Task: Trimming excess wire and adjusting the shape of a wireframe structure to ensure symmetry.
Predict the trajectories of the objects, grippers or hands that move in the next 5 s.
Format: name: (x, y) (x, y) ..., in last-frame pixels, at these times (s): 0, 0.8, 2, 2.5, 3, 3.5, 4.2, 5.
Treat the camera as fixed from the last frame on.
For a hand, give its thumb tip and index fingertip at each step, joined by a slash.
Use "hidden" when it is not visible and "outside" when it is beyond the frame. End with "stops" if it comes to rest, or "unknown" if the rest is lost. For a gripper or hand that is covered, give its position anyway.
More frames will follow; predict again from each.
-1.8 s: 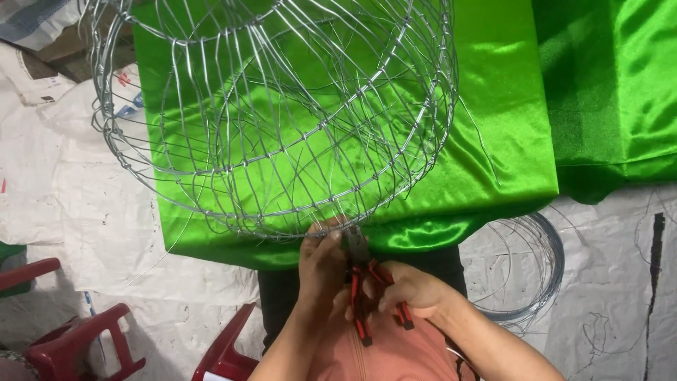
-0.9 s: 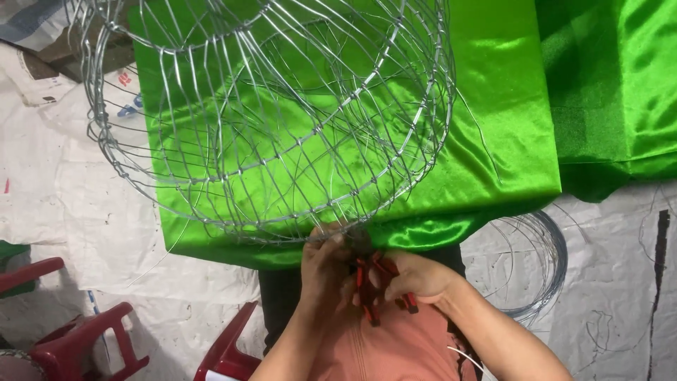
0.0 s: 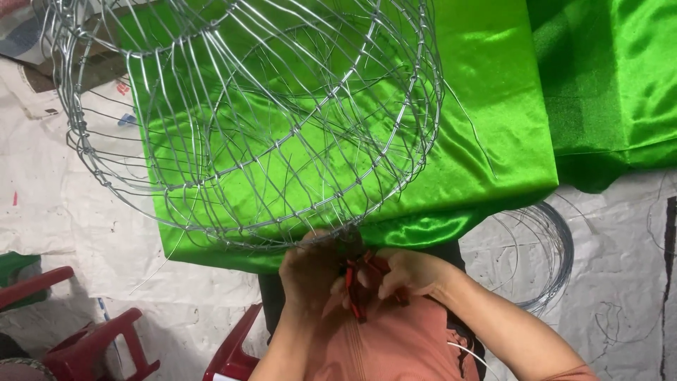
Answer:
silver wireframe cage: (252, 101) (242, 104) (272, 122) (280, 121) (281, 120) (271, 125) (261, 106) (269, 110)
red and black pliers: (358, 269) (376, 282) (395, 259) (393, 261) (389, 260) (385, 261) (398, 276) (377, 265)
left hand: (326, 233)/(318, 253) (340, 236)/(334, 222) (345, 232)/(339, 218) (349, 228)/(343, 219) (354, 230)/(343, 219) (353, 223)/(343, 215) (334, 233)/(323, 208) (328, 228)/(325, 226)
right hand: (380, 299)/(379, 284) (387, 324)/(374, 320) (394, 294)/(388, 256) (399, 299)/(389, 260) (395, 300)/(384, 261) (387, 303)/(386, 266) (399, 329)/(405, 315) (397, 314)/(376, 296)

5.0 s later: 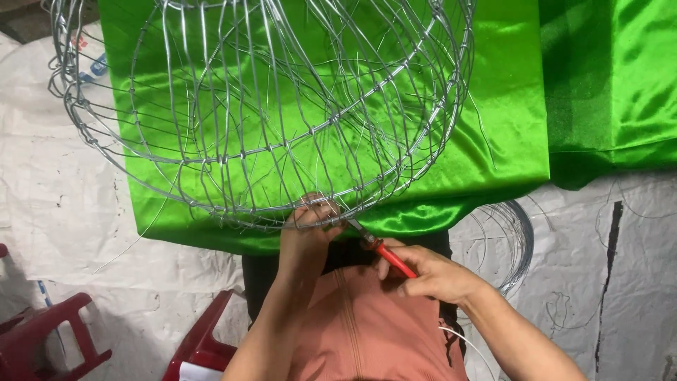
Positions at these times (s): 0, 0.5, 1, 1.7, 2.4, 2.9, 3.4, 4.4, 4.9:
silver wireframe cage: (270, 79) (277, 84) (283, 89) (303, 90) (298, 72) (285, 80) (280, 66) (294, 66) (268, 92)
red and black pliers: (379, 248) (378, 238) (378, 225) (375, 224) (390, 233) (500, 142) (481, 94) (507, 98) (526, 102)
left hand: (327, 210)/(322, 207) (328, 210)/(324, 204) (330, 208)/(326, 203) (329, 200)/(326, 199) (324, 194)/(324, 191) (296, 237)/(300, 227) (169, 219)/(124, 181) (152, 186)/(149, 170) (195, 226)/(203, 209)
right hand: (398, 297)/(378, 279) (415, 279)/(388, 267) (419, 253)/(389, 255) (416, 249)/(391, 260) (416, 267)/(383, 248) (486, 186)/(493, 161) (470, 138)/(492, 102) (428, 103)/(451, 64) (426, 5)/(424, 4)

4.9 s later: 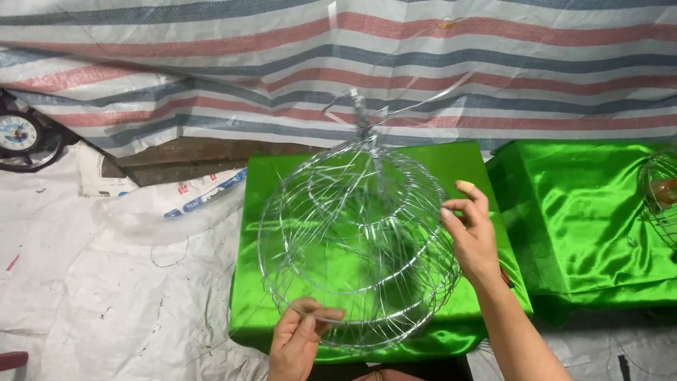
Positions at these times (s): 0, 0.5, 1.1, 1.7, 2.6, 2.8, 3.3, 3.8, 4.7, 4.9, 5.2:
silver wireframe cage: (360, 241) (360, 252) (358, 241) (344, 239) (350, 237) (360, 244) (365, 240) (365, 236) (358, 241) (358, 239) (372, 242)
left hand: (310, 317)/(318, 305) (373, 240)/(394, 223) (377, 202)/(405, 177) (362, 216)/(380, 184) (355, 213)/(383, 184) (348, 213)/(380, 181) (373, 201)/(407, 175) (371, 192)/(405, 166) (337, 306)/(340, 283) (319, 336)/(323, 314) (284, 294)/(263, 246)
right hand: (445, 213)/(443, 211) (458, 235)/(452, 199) (469, 248)/(461, 208) (437, 229)/(420, 197) (421, 241)/(409, 196) (440, 179)/(416, 159) (435, 177)/(403, 158) (449, 165)/(416, 147) (470, 181)/(446, 170) (469, 184)/(448, 174) (484, 208)/(465, 193)

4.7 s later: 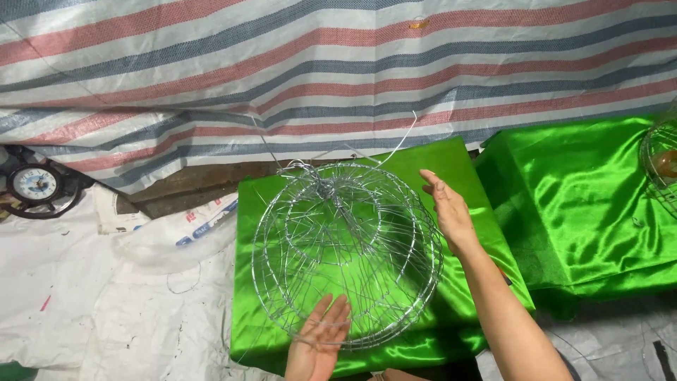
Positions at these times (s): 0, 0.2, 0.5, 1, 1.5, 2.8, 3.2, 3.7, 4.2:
silver wireframe cage: (346, 252) (346, 250) (344, 255) (347, 232) (349, 230) (349, 224) stops
left hand: (327, 319)/(332, 296) (313, 351)/(317, 328) (258, 317)/(239, 271) (339, 186)/(284, 141) (358, 197)/(319, 138) (292, 247)/(266, 199) (318, 280)/(273, 226) (338, 277)/(325, 233) (282, 287)/(252, 272)
right hand: (439, 182)/(421, 172) (440, 185)/(424, 176) (457, 207)/(443, 193) (471, 238)/(449, 225) (459, 233)/(435, 223) (455, 230)/(451, 211) (430, 260)/(432, 244) (396, 262)/(398, 254) (418, 254)/(423, 238)

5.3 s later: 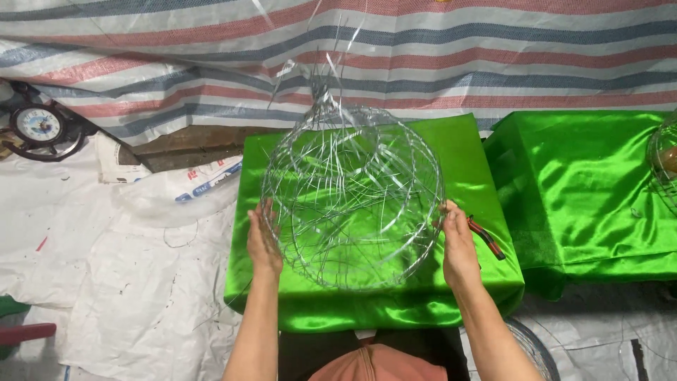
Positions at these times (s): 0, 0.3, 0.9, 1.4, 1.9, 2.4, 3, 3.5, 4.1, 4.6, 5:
silver wireframe cage: (352, 195) (361, 208) (359, 207) (360, 200) (370, 199) (364, 202) (368, 190) (364, 185) (366, 197) (380, 203) (386, 194)
left hand: (247, 212)/(260, 201) (252, 217)/(264, 206) (256, 222)/(273, 216) (261, 208)/(272, 203) (284, 173)/(285, 153) (305, 262)/(305, 237) (310, 134)/(317, 118) (310, 133)/(315, 119) (297, 138)/(301, 109) (329, 121)/(313, 100) (331, 160)/(319, 149)
right hand: (450, 207)/(444, 201) (463, 212)/(455, 219) (444, 128)/(415, 142) (447, 125)/(424, 134) (469, 208)/(451, 183) (470, 143)/(444, 133) (445, 148)/(424, 131) (427, 144)/(417, 126) (428, 107)/(414, 80) (460, 94)/(450, 72) (475, 145)/(458, 120)

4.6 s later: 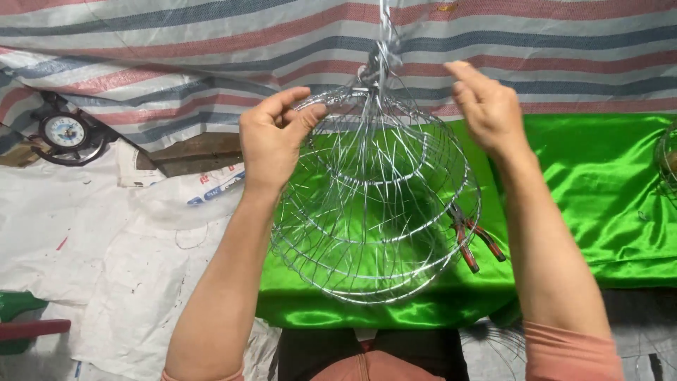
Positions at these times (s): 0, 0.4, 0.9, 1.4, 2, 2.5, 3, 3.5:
silver wireframe cage: (376, 194) (385, 188) (383, 183) (382, 183) (382, 183) (384, 181) stops
left hand: (324, 111)/(310, 92) (328, 152)/(318, 143) (308, 162)/(310, 143) (291, 218)/(284, 202) (354, 287)/(347, 272) (369, 290)/(361, 269) (377, 300)/(370, 275) (385, 298)/(374, 270)
right hand: (453, 88)/(445, 68) (468, 137)/(454, 115) (445, 135)/(436, 119) (482, 165)/(496, 145) (385, 279)/(381, 274) (398, 273)/(394, 268) (406, 279)/(403, 276) (408, 267)/(405, 263)

